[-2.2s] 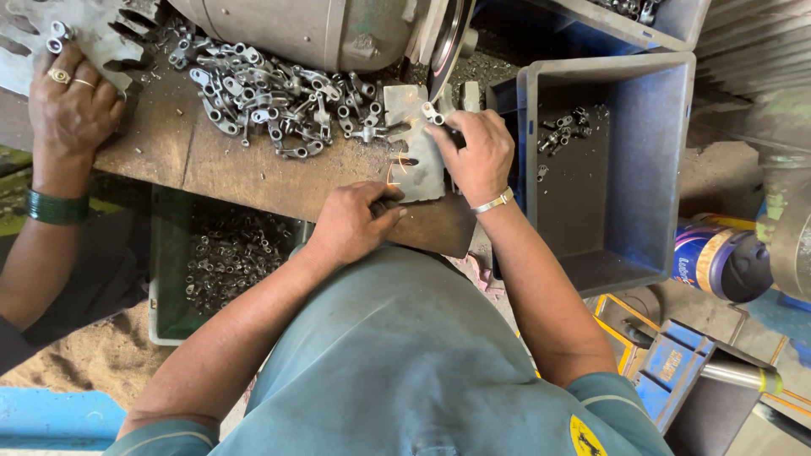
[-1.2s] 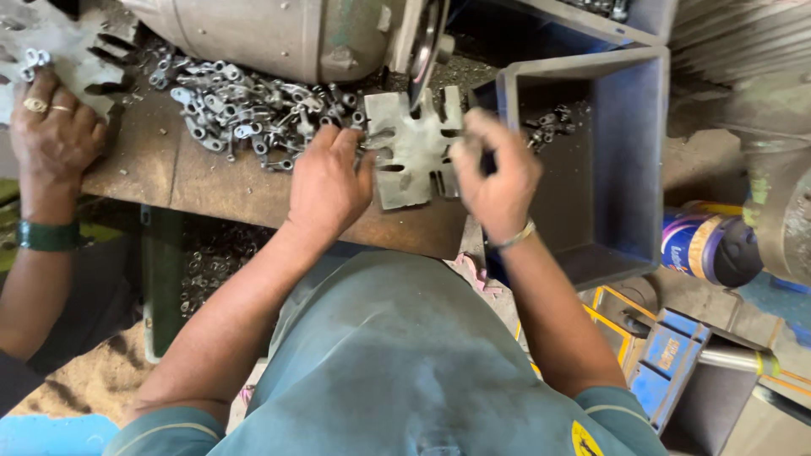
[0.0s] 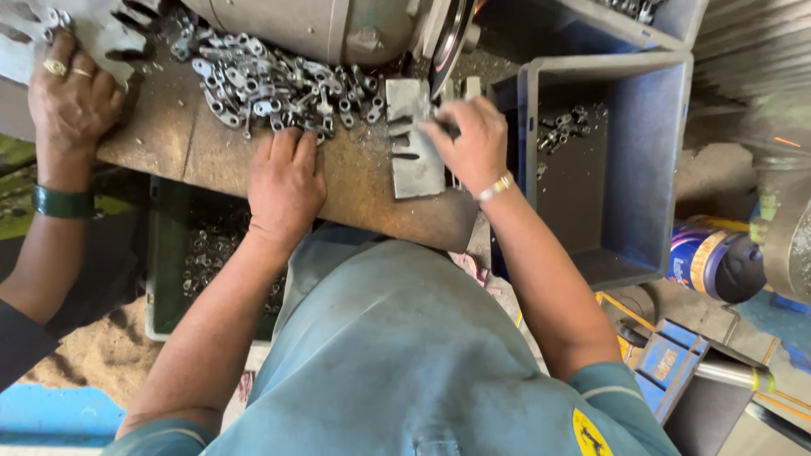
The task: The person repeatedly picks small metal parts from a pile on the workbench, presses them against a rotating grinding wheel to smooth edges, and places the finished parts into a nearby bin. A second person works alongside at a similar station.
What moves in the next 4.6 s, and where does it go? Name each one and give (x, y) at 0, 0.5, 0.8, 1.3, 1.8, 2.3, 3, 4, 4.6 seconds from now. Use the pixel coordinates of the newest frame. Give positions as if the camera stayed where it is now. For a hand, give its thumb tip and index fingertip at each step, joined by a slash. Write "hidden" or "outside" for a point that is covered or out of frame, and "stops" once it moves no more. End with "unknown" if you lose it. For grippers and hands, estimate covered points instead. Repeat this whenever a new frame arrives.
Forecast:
small metal rocker arm: hidden (323, 122) (311, 148) (404, 175) (436, 136) (436, 113) (538, 54) hidden hidden
small metal rocker arm: hidden hidden hidden hidden hidden hidden (326, 112) (439, 117) (429, 135)
left hand: (319, 154)/(314, 134) (332, 159)/(326, 157) (322, 151)/(307, 143) (396, 168)/(395, 164) (402, 158)/(392, 163) (374, 167)/(363, 165) (336, 123)/(326, 125) (398, 185)/(392, 168) (322, 158)/(329, 128)
right hand: (419, 123)/(445, 119) (492, 126)/(504, 109) (430, 173)/(438, 158) (408, 183)/(416, 163) (428, 144)/(448, 129) (427, 123)/(449, 114) (524, 90)/(544, 77) (424, 122)/(448, 115) (421, 145)/(446, 148)

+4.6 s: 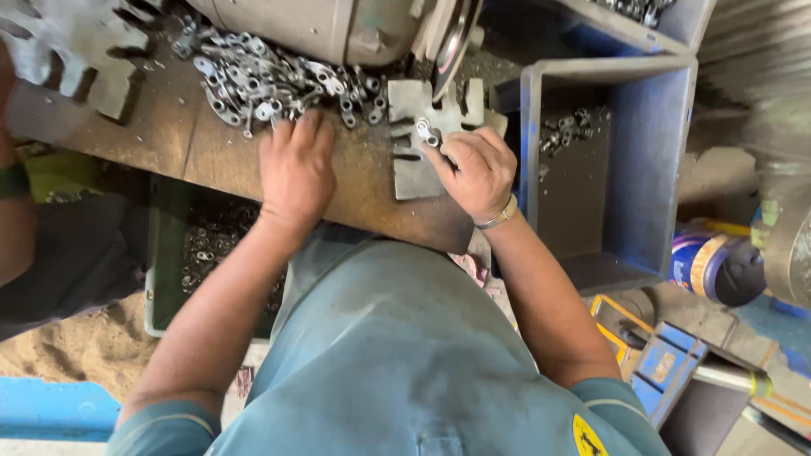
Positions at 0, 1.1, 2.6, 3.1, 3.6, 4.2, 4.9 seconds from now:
small metal rocker arm: hidden hidden (353, 96) (416, 159) (436, 111) (494, 68) hidden
left hand: (323, 157)/(331, 127) (393, 172)/(416, 151) (357, 108)/(347, 93) (402, 153)/(400, 140) (403, 192)/(402, 177) (348, 101)/(343, 67) (412, 152)/(412, 160)
right hand: (422, 146)/(447, 149) (432, 146)/(448, 134) (541, 53)/(560, 47) (415, 167)/(428, 153) (426, 119)/(451, 117) (518, 79)/(530, 83) (416, 177)/(430, 161)

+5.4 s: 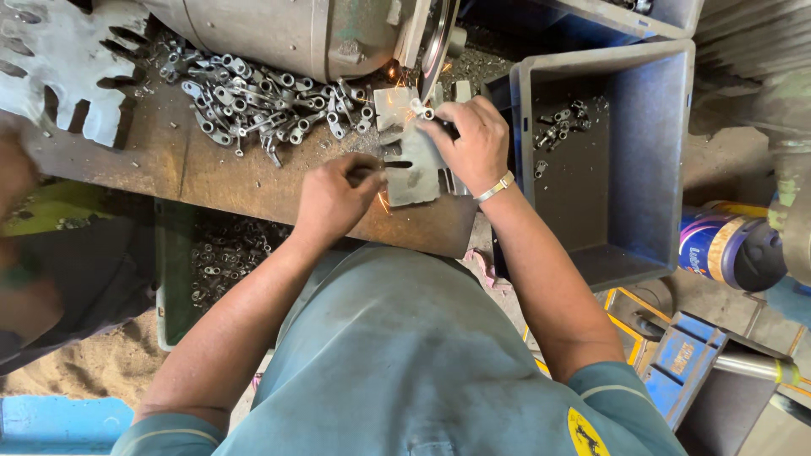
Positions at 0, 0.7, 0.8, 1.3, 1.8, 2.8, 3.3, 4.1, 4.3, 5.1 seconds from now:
small metal rocker arm: hidden (327, 129) (333, 160) (427, 148) (427, 111) hidden hidden hidden hidden hidden
small metal rocker arm: hidden hidden hidden hidden hidden hidden (410, 188) (416, 153) (419, 138) (432, 124)
left hand: (383, 173)/(373, 161) (334, 138)/(325, 120) (343, 154)/(345, 140) (393, 181)/(391, 158) (400, 217)/(400, 198) (268, 107)/(253, 77) (379, 192)/(401, 156) (402, 197)/(407, 168) (397, 195)/(393, 173) (395, 201)/(386, 181)
right hand: (418, 122)/(443, 117) (520, 86)/(526, 79) (433, 152)/(448, 125) (412, 156)/(435, 143) (413, 116)/(444, 113) (396, 204)/(406, 200) (392, 206)/(405, 169) (421, 165)/(423, 138) (424, 151)/(430, 123) (441, 133)/(443, 117)

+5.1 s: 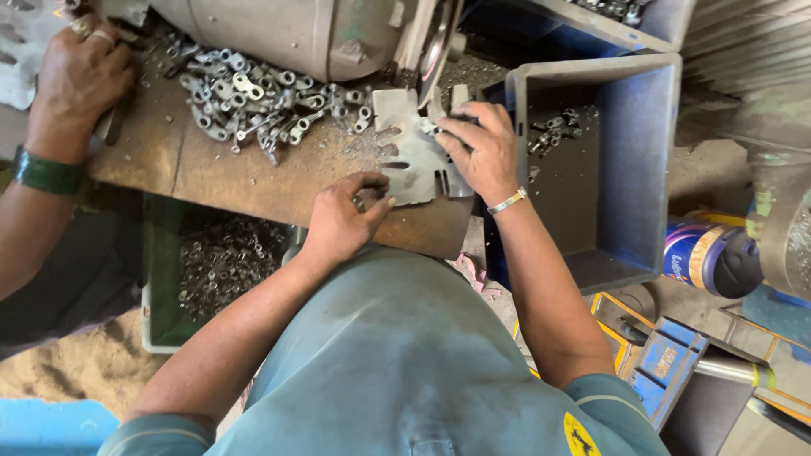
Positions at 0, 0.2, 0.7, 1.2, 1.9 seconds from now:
small metal rocker arm: (366, 198) (363, 202) (364, 207) (361, 173) hidden
left hand: (390, 202)/(381, 181) (388, 203)/(380, 184) (386, 209)/(378, 190) (377, 179)/(370, 173) (283, 124)/(267, 109)
right hand: (436, 136)/(439, 120) (437, 136)/(445, 112) (421, 126)/(444, 121) (394, 193)/(385, 186) (396, 197)/(407, 191)

